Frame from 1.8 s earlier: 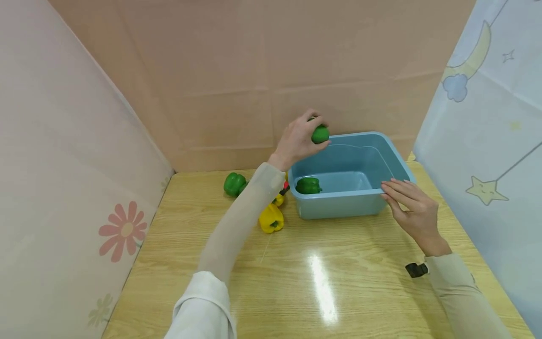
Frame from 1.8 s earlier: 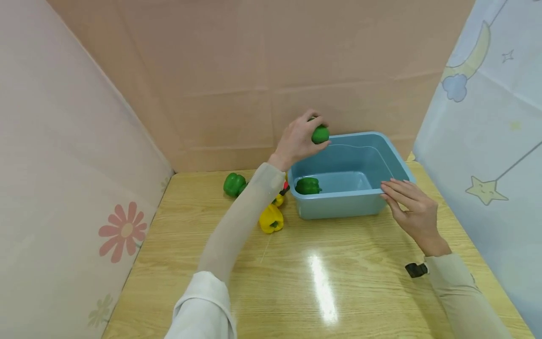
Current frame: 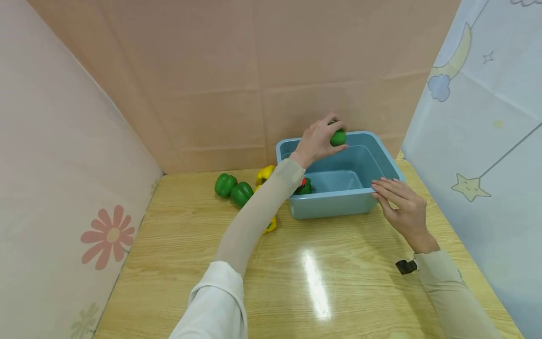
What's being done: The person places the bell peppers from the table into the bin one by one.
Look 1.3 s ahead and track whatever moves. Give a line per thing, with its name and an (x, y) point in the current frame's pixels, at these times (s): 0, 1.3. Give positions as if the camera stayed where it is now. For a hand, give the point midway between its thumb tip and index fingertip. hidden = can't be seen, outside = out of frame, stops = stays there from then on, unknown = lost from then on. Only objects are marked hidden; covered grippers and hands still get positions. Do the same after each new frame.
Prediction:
green bell pepper: (337, 137) (328, 182)
left hand: (354, 139) (351, 160)

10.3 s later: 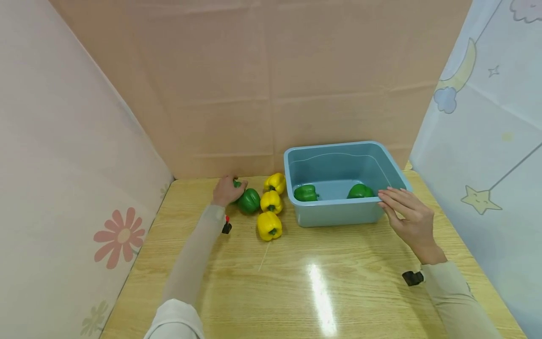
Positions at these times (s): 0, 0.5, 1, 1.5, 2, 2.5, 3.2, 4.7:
green bell pepper: (235, 188) (235, 188) (235, 187) (235, 183) (236, 180) (238, 177) (237, 172) (243, 164)
left hand: (245, 181) (245, 182) (244, 183) (243, 181) (245, 180) (247, 177) (247, 173) (254, 164)

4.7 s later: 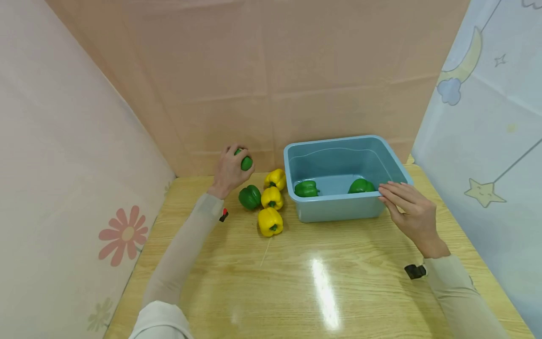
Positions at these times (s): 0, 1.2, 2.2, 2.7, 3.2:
green bell pepper: (244, 161) (259, 156) (278, 148) (282, 145) (285, 142)
left hand: (254, 161) (271, 156) (291, 148) (295, 145) (298, 142)

